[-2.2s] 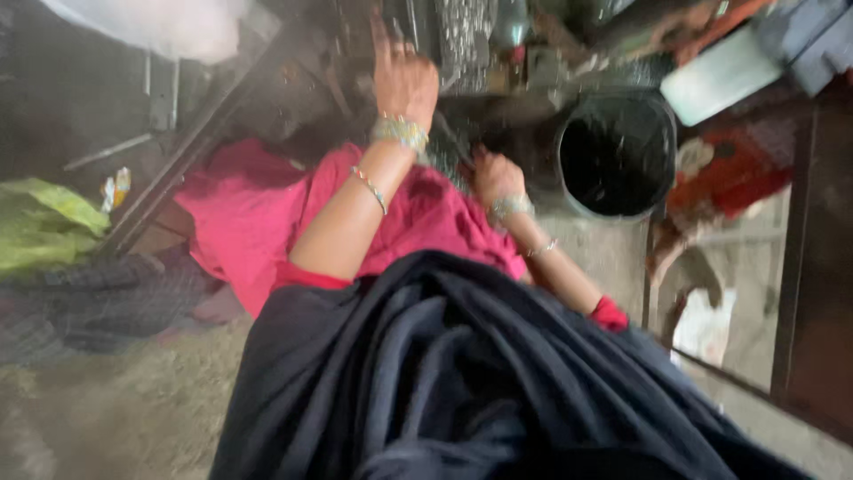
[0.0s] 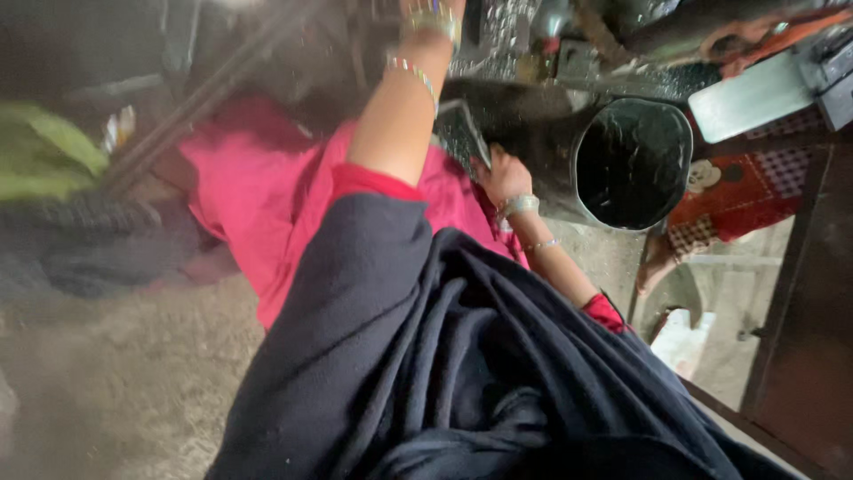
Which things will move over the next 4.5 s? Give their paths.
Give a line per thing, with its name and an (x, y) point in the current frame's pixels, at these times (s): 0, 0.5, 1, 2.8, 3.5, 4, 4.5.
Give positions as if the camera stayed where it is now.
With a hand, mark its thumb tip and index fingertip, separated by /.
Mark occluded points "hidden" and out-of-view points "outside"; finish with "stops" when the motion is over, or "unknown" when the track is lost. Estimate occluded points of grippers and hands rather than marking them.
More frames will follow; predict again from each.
bent metal lever handle: (475, 136) (487, 102) (487, 102) (482, 115) (480, 135) (496, 107) (496, 107)
flat metal strip: (180, 35) hidden hidden (454, 14) (457, 22) (459, 27) hidden
right hand: (468, 158)/(489, 154) (537, 89)/(566, 42) (517, 67)/(545, 29) (485, 128)/(507, 130) (479, 150)/(498, 156) (519, 61)/(542, 40) (517, 64)/(533, 68)

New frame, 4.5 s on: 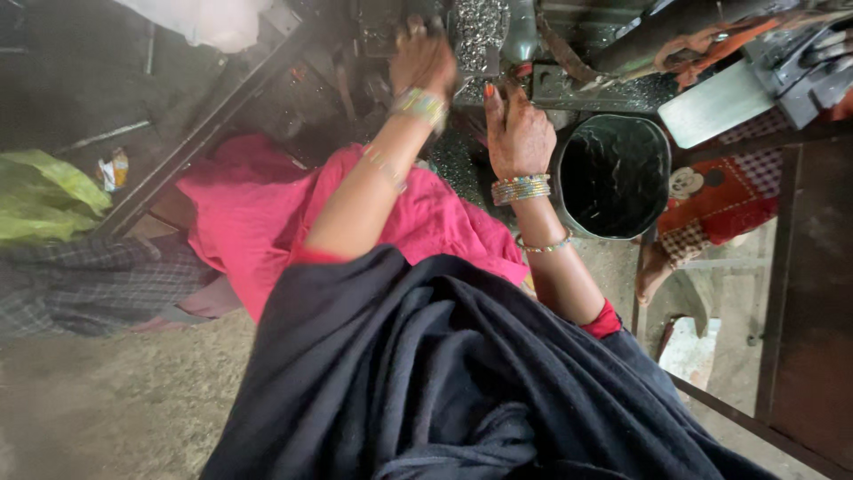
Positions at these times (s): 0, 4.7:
left hand: (441, 65)/(437, 40) (99, 73)/(67, 55)

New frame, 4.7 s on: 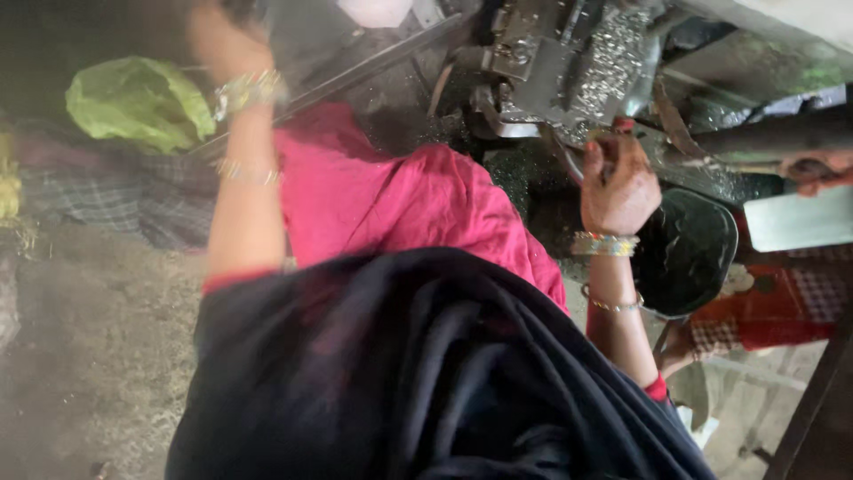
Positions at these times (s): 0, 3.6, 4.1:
bent metal lever handle: (566, 160) (566, 160) (547, 180)
left hand: (235, 4)/outside (572, 67)/(568, 65) (540, 90)/(539, 71)
right hand: (591, 140)/(606, 142) (602, 130)/(630, 124) (544, 184)/(570, 186)

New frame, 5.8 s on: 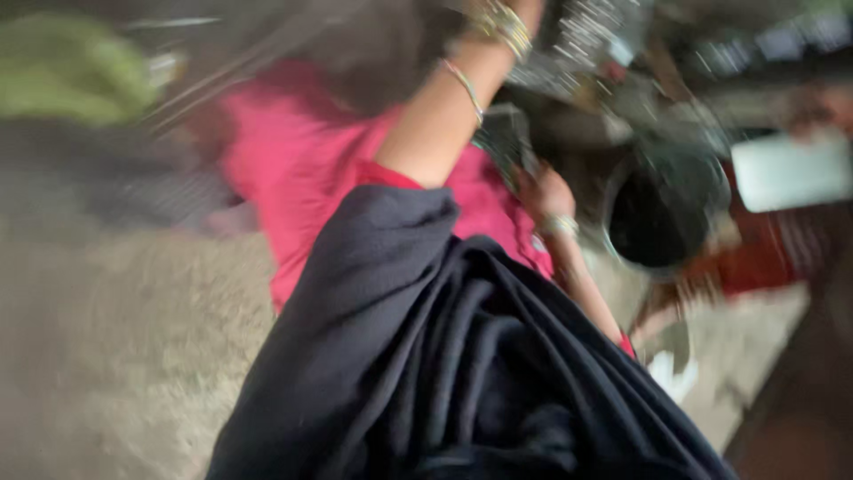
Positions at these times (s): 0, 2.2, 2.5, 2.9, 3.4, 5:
bent metal lever handle: (525, 147) (550, 164) (550, 164) (541, 149) (530, 131) (533, 134)
flat metal strip: hidden (308, 29) (479, 81) (527, 82) hidden (535, 24)
right hand: (510, 166)/(526, 174) (478, 117)/(494, 89) (468, 132)/(486, 91) (534, 91)/(527, 76) (526, 147)/(562, 121) (525, 148)/(549, 150)

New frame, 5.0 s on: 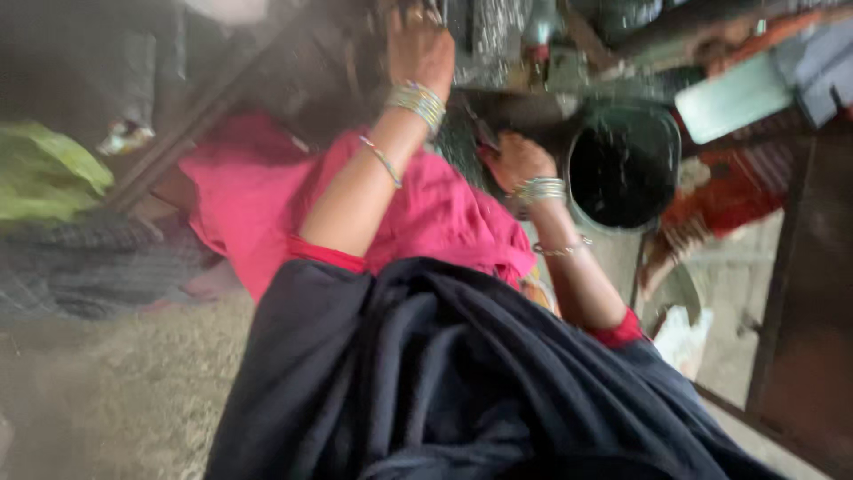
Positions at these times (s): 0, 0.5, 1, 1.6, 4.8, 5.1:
bent metal lever handle: (480, 129) (486, 118) (482, 109) hidden (491, 102) hidden
right hand: (477, 144)/(500, 140) (480, 141)/(508, 142) (494, 105)/(526, 82) (504, 78)/(523, 64) (522, 70)/(541, 59) (469, 86)/(476, 62)

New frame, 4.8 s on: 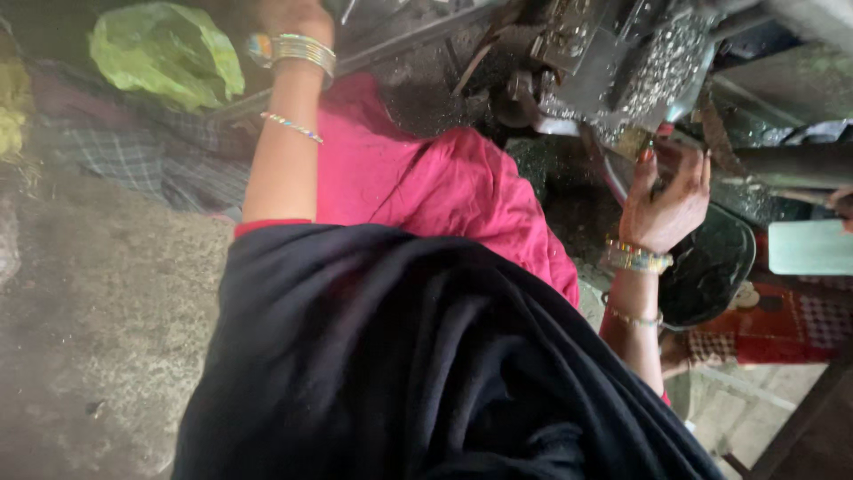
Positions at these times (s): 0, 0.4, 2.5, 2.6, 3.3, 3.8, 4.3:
bent metal lever handle: (604, 168) hidden (562, 186) (579, 176) (565, 185) (609, 184) (609, 184)
flat metal strip: hidden hidden hidden hidden hidden (604, 88) (580, 77)
right hand: (650, 154)/(670, 150) (598, 149)/(615, 131) (551, 203)/(573, 207) (563, 196)/(585, 201) (544, 206)/(562, 214) (659, 156)/(676, 155) (659, 156)/(668, 157)

